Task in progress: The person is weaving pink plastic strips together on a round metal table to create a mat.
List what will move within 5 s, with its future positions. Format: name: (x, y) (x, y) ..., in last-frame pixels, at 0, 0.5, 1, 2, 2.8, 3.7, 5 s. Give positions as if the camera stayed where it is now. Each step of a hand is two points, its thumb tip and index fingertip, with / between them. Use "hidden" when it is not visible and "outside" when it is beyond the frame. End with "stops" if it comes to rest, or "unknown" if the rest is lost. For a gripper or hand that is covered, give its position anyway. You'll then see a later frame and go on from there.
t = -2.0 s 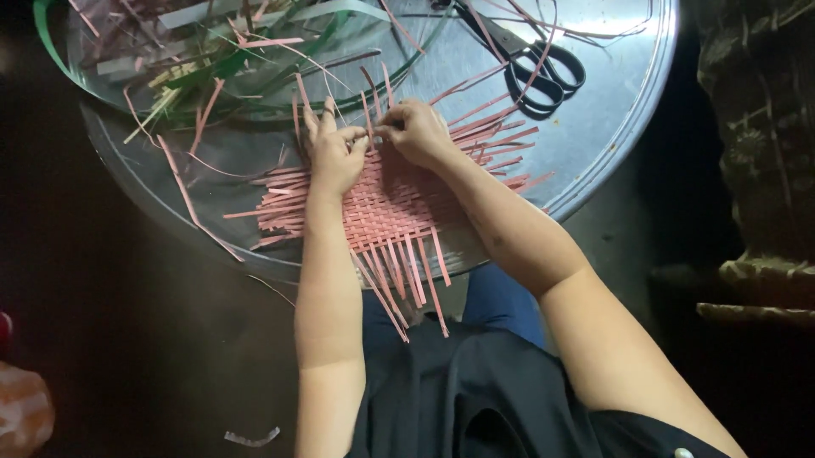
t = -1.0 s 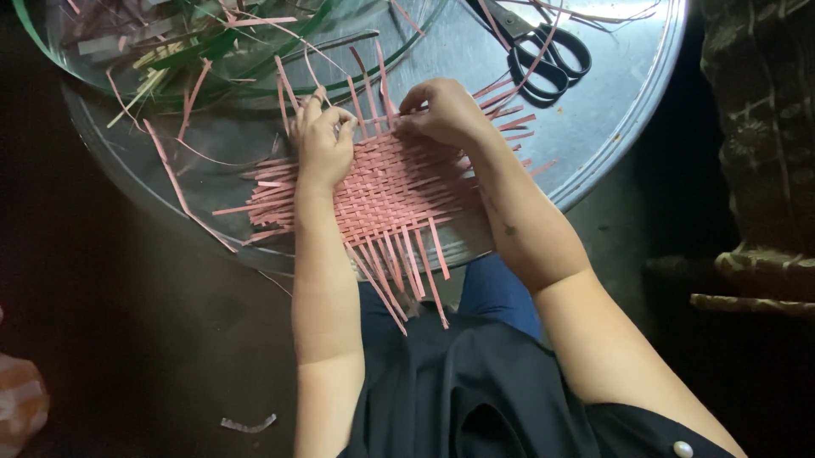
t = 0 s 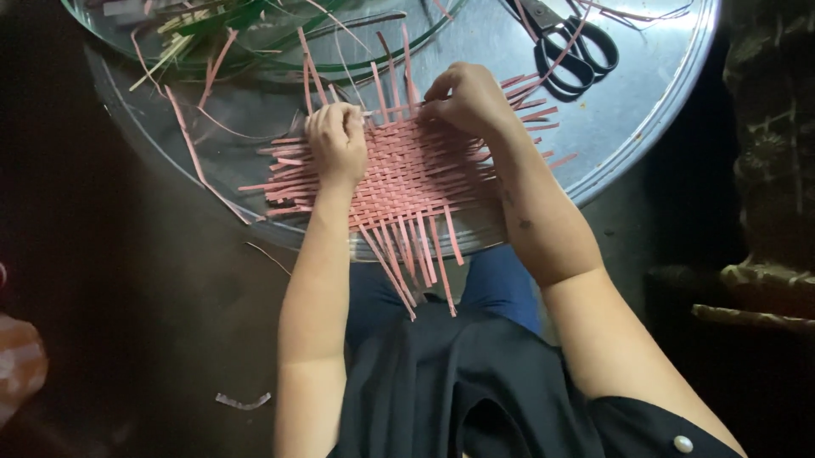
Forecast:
single pink plastic strip: (402, 107) (399, 110) (401, 109) (373, 120) (368, 117) (367, 124) (361, 124)
left hand: (354, 111)/(358, 120) (350, 111)/(347, 118) (362, 112)/(355, 123) (334, 97)/(353, 100) (344, 117)/(355, 119) (342, 115)/(342, 118) (319, 119)/(327, 122)
right hand: (419, 114)/(424, 105) (425, 104)/(421, 100) (423, 99)/(419, 85) (378, 118)/(374, 117) (370, 115)/(380, 115) (369, 133)/(371, 117) (365, 138)/(375, 118)

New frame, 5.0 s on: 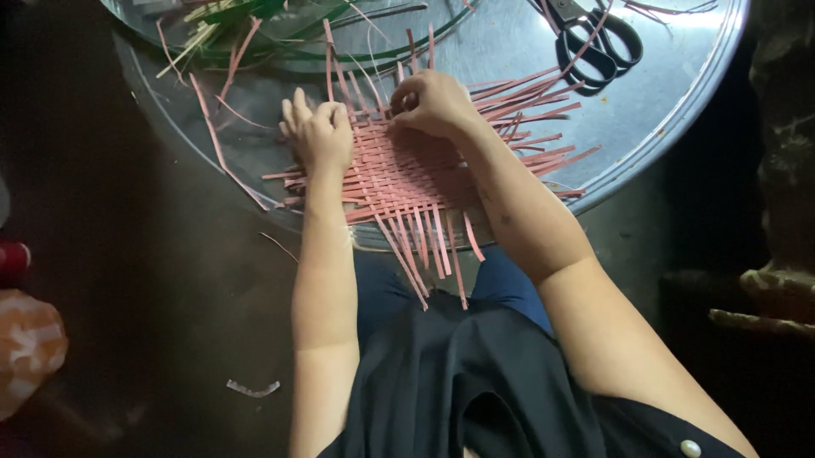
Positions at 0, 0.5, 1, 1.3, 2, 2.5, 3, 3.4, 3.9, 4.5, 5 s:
single pink plastic strip: (379, 116) (364, 113) (365, 113) (364, 114) (364, 113) (365, 112) (354, 118) (348, 122) hidden hidden hidden
left hand: (338, 110)/(345, 114) (351, 109)/(350, 112) (337, 116)/(350, 117) (335, 119)/(350, 118) (343, 117)/(350, 114) (350, 112)/(347, 118) (340, 116)/(333, 118) (318, 123)/(315, 119) (390, 151)/(364, 113) (396, 149)/(382, 109) (395, 155)/(384, 107)
right hand: (383, 129)/(394, 110) (369, 111)/(367, 110) (372, 110)/(373, 113) (371, 108)/(372, 114) (374, 111)/(373, 111) (369, 119)/(367, 106) (367, 130)/(366, 109) (364, 134)/(365, 110) (378, 124)/(375, 91) (398, 134)/(396, 95) (395, 128)/(387, 108)

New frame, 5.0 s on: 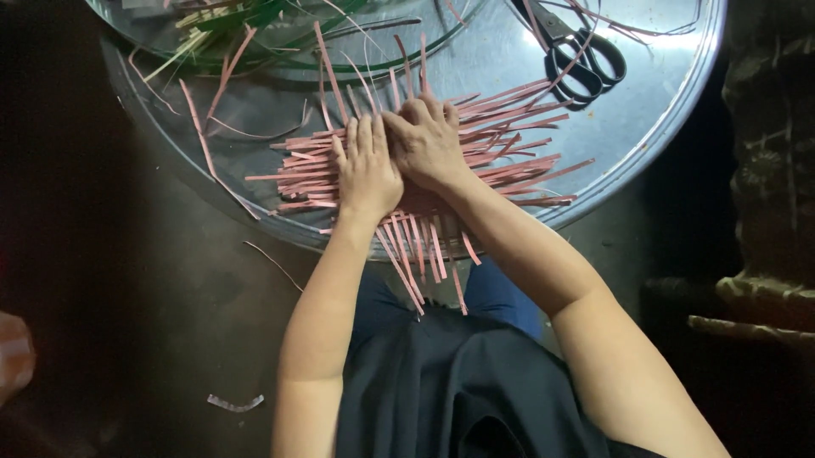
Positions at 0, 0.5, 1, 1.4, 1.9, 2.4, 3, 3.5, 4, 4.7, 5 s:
left hand: (388, 165)/(378, 117) (390, 162)/(383, 117) (393, 164)/(384, 121) (394, 164)/(383, 121) (394, 150)/(367, 124) (397, 150)/(391, 118) (398, 156)/(385, 119) (398, 157)/(385, 122) (381, 156)/(352, 124) (336, 131)/(323, 111) (334, 129)/(326, 107)
right hand: (389, 138)/(381, 118) (394, 135)/(394, 120) (390, 136)/(390, 126) (392, 140)/(388, 122) (402, 146)/(409, 108) (405, 143)/(405, 115) (405, 146)/(407, 121) (407, 149)/(408, 124) (391, 157)/(380, 127) (390, 162)/(384, 123) (387, 157)/(384, 118)

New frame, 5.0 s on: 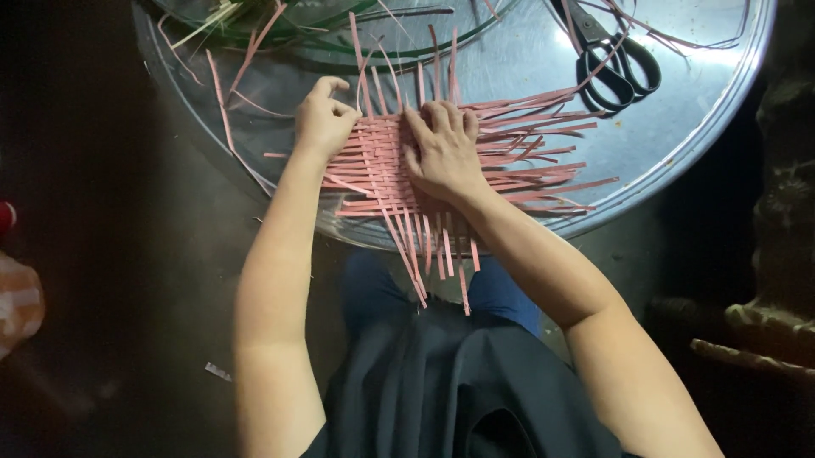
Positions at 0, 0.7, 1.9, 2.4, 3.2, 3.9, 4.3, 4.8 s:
left hand: (355, 113)/(349, 90) (424, 213)/(407, 177) (407, 152)/(393, 137) (405, 154)/(395, 133) (413, 139)/(392, 131) (407, 138)/(394, 129) (394, 124)/(391, 133) (397, 140)/(395, 133)
right hand: (406, 147)/(407, 108) (407, 146)/(419, 107) (433, 134)/(437, 129) (441, 96)/(432, 78) (419, 125)/(420, 111) (417, 126)/(421, 115) (462, 90)/(452, 86) (435, 119)/(430, 109)

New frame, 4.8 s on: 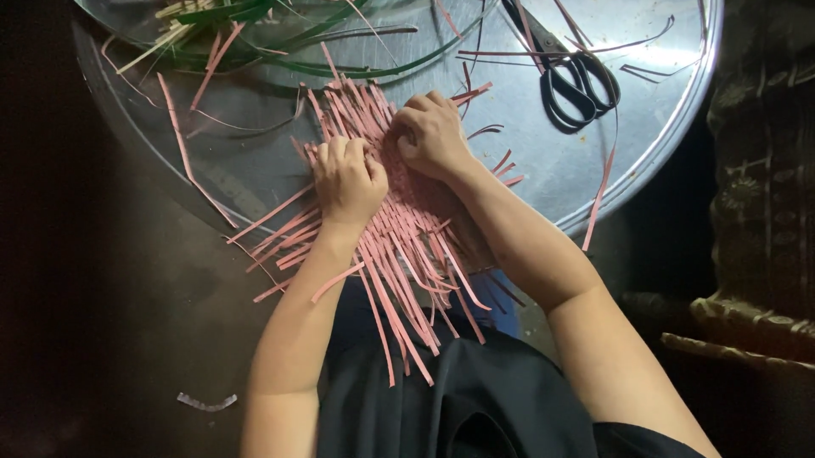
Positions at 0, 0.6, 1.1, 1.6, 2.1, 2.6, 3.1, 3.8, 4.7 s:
pink woven mat: (392, 178) (377, 190) (380, 189) (377, 193) (372, 198) (372, 195) (372, 194) (378, 196) (378, 190)
left hand: (365, 163)/(362, 155) (289, 140)/(292, 133) (345, 180)/(321, 173) (357, 189)/(325, 178) (346, 188)/(321, 178) (345, 190)/(322, 174) (343, 187)/(324, 178) (355, 163)/(367, 157) (368, 171)/(350, 160)
right hand: (403, 139)/(397, 129) (404, 137)/(397, 127) (404, 132)/(398, 126) (394, 136)/(383, 128) (352, 176)/(352, 156) (349, 185)/(346, 158) (353, 178)/(348, 160) (380, 143)/(373, 147) (371, 141)/(378, 137)

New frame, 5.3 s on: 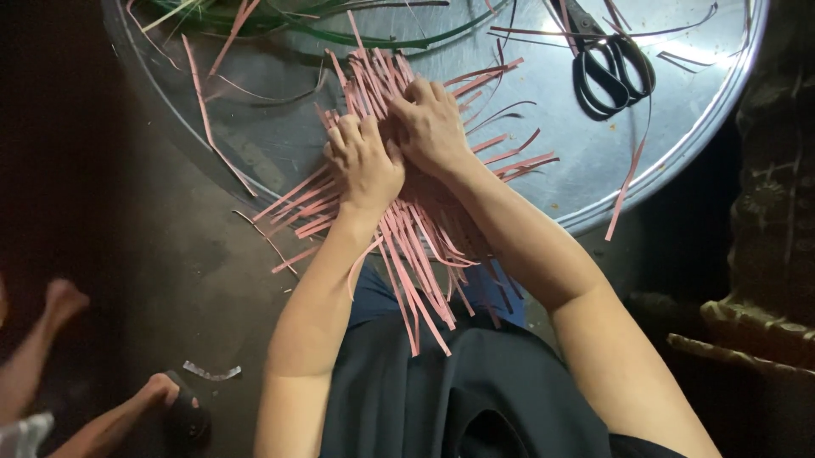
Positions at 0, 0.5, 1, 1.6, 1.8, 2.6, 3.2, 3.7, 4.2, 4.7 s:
right hand: (400, 125)/(396, 108) (396, 125)/(397, 111) (394, 121)/(396, 109) (389, 120)/(392, 115) (389, 119)/(391, 115) (432, 101)/(424, 102) (410, 107)/(418, 105) (421, 106)/(418, 104) (424, 110)/(418, 105) (412, 104)/(414, 107)

